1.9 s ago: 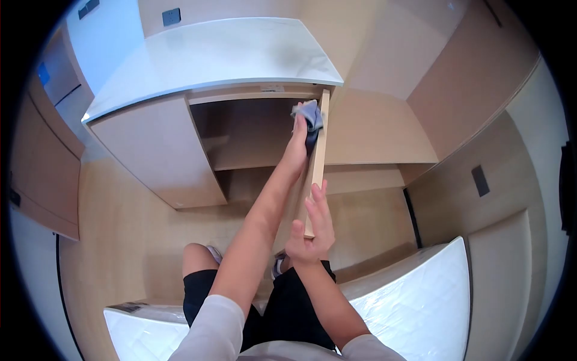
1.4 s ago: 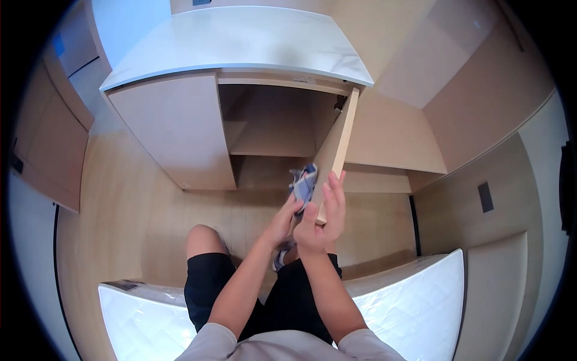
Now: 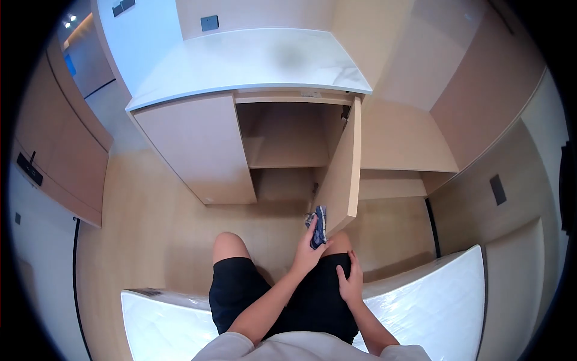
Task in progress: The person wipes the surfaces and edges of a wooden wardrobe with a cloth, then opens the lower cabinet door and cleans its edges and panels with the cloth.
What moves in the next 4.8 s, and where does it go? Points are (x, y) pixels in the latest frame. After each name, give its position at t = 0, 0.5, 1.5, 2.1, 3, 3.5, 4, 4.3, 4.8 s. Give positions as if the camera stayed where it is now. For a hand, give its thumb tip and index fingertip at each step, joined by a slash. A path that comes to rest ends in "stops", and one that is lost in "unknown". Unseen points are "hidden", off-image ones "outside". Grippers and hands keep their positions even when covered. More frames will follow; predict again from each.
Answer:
blue checked cloth: (317, 227) (311, 266) (331, 202) (336, 136) (323, 173) (340, 210) (335, 223) (316, 239) (313, 264)
light wooden cabinet door: (341, 176) (341, 176) (339, 160) (314, 171) (344, 140) (347, 163) (335, 176) (333, 177) (338, 179)
left hand: (332, 242)/(317, 218) (292, 258)/(299, 250) (299, 186)/(321, 174) (257, 178)/(274, 178) (316, 209)/(316, 195) (326, 243)/(324, 223) (310, 249)/(310, 225) (306, 249)/(305, 227) (305, 262)/(304, 241)
right hand: (340, 267)/(352, 252) (337, 270)/(330, 252) (321, 224)/(340, 191) (322, 145)/(342, 126) (325, 188)/(327, 170) (343, 234)/(343, 210) (324, 227)/(339, 210) (317, 229)/(315, 225) (319, 258)/(315, 253)

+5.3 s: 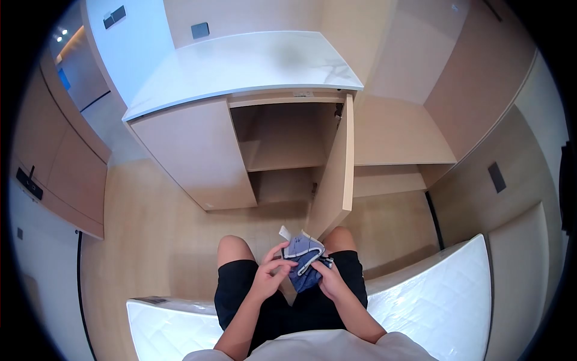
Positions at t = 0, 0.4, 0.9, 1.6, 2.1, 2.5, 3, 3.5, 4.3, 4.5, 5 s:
blue checked cloth: (304, 260) (296, 256) (280, 248) (319, 205) (309, 225) (328, 150) (300, 196) (279, 260) (299, 269) (308, 265) (357, 122)
light wooden cabinet door: (335, 176) (335, 176) (335, 176) (341, 167) (334, 167) (324, 156) (320, 133) (313, 160) (313, 160) (308, 159) (309, 161)
left hand: (292, 272)/(293, 261) (297, 270)/(298, 264) (279, 252)/(271, 239) (320, 220)/(315, 211) (313, 229)/(309, 226) (327, 159)/(323, 150) (301, 213)/(301, 199) (253, 259)/(265, 247) (266, 193)/(260, 172) (263, 130)/(258, 122) (291, 135)/(278, 140)
right hand: (312, 259)/(308, 249) (296, 276)/(301, 250) (348, 243)/(350, 228) (354, 196)/(347, 167) (353, 197)/(343, 175) (341, 199)/(329, 180) (315, 187)/(305, 177) (294, 258)/(294, 230) (319, 260)/(309, 247) (326, 261)/(320, 246) (363, 120)/(365, 114)

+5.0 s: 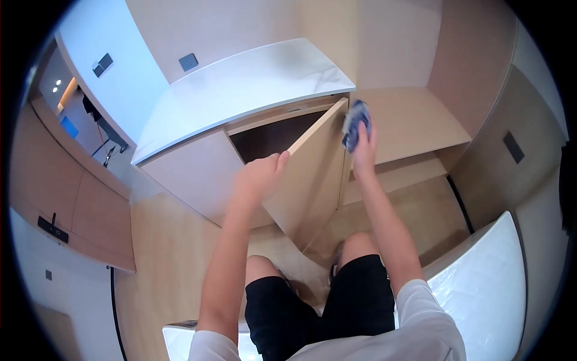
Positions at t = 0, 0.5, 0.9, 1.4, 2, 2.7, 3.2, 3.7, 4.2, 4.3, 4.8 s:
blue checked cloth: (356, 125) (298, 218) (343, 182) (346, 208) (320, 185) (340, 220) (346, 229) (344, 236) stops
light wooden cabinet door: (308, 179) (319, 167) (334, 174) (342, 172) (339, 142) (344, 165) (343, 179) stops
left hand: (288, 155)/(278, 161) (294, 176)/(302, 157) (325, 194)/(325, 166) (336, 198)/(332, 168) (322, 200)/(331, 186) (349, 233)/(351, 213) (297, 236)/(338, 216) (340, 246)/(340, 225) (334, 244)/(327, 230) (334, 238)/(328, 227) (333, 232)/(333, 227)
right hand: (362, 122)/(363, 115) (295, 234)/(302, 216) (343, 188)/(346, 173) (348, 212)/(349, 197) (320, 184)/(318, 184) (345, 242)/(336, 235) (335, 247)/(350, 234) (340, 247)/(364, 222) (338, 247)/(356, 227) (339, 243)/(358, 223) (336, 243)/(354, 222)

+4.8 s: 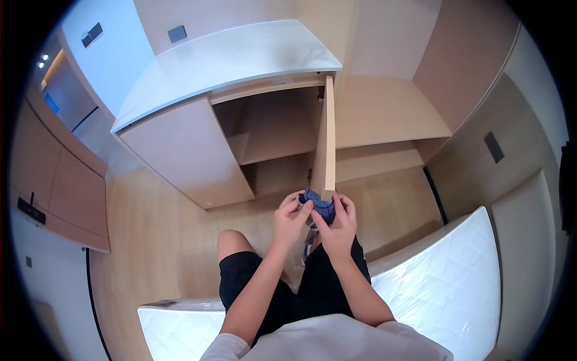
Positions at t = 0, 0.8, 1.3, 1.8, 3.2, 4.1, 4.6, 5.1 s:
blue checked cloth: (318, 207) (323, 200) (331, 179) (327, 206) (294, 211) (274, 233) (279, 209) (288, 222)
light wooden cabinet door: (325, 151) (325, 151) (325, 151) (325, 151) (291, 150) (283, 147) (298, 142) (307, 154)
left hand: (311, 203)/(311, 198) (318, 198)/(317, 185) (324, 180)/(322, 166) (326, 213)/(322, 192) (242, 163)/(246, 156) (243, 180)/(239, 168) (261, 226)/(270, 203) (283, 242)/(282, 223)
right hand: (314, 213)/(332, 193) (324, 208)/(338, 185) (333, 185)/(349, 162) (331, 218)/(344, 198) (299, 205)/(306, 195) (275, 232)/(278, 216) (282, 222)/(288, 210) (289, 225)/(300, 217)

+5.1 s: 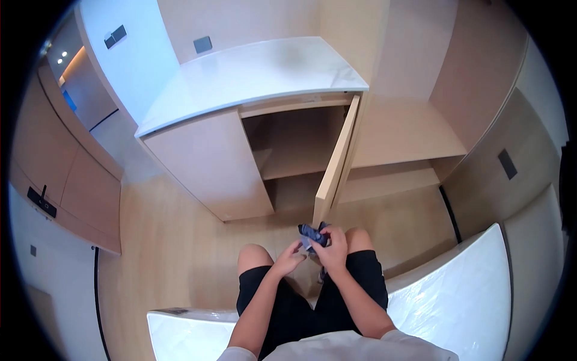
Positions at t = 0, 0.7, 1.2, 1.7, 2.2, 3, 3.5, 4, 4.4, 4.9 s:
blue checked cloth: (313, 237) (321, 229) (333, 242) (338, 237) (356, 243) (330, 256) (332, 276) (345, 250) (332, 276) (328, 289)
light wooden cabinet door: (334, 171) (342, 168) (353, 174) (353, 174) (353, 174) (327, 174) (334, 172) (349, 178) stops
left hand: (305, 258)/(305, 239) (314, 265)/(314, 243) (308, 262)/(308, 247) (311, 263)/(312, 248) (310, 261)/(310, 249) (306, 228)/(303, 219) (312, 233)/(313, 226) (330, 263)/(330, 246) (327, 287)/(330, 266) (322, 298)/(326, 273)
right hand: (313, 241)/(325, 233) (318, 236)/(330, 227) (331, 241)/(346, 235) (339, 235)/(359, 221) (368, 232)/(371, 217) (337, 251)/(338, 242) (340, 259)/(336, 255) (346, 257)/(350, 243) (338, 283)/(343, 266) (327, 290)/(334, 282)

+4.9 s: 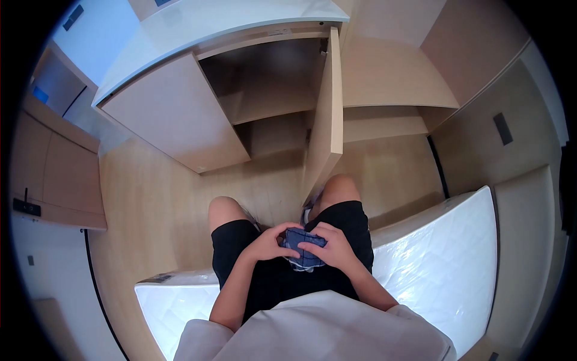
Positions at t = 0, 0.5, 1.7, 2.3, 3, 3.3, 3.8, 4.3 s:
blue checked cloth: (304, 247) (312, 189) (313, 140) (276, 143) (321, 69) (270, 84) (321, 54) (339, 140)
light wooden cabinet door: (325, 122) (325, 122) (297, 76) (302, 68) (310, 75) (324, 69) (333, 108) (336, 86)
left hand: (298, 257)/(301, 228) (298, 191)/(298, 173) (208, 99)/(227, 99) (204, 105)/(222, 106) (232, 118)/(246, 126) (232, 118)/(245, 120) (327, 176)/(311, 148) (295, 194)/(302, 169)
right hand: (302, 249)/(310, 239) (324, 193)/(326, 182) (310, 136)/(320, 135) (276, 145)/(276, 144) (321, 70)/(325, 63) (260, 106)/(266, 91) (323, 50)/(319, 53) (318, 185)/(310, 179)

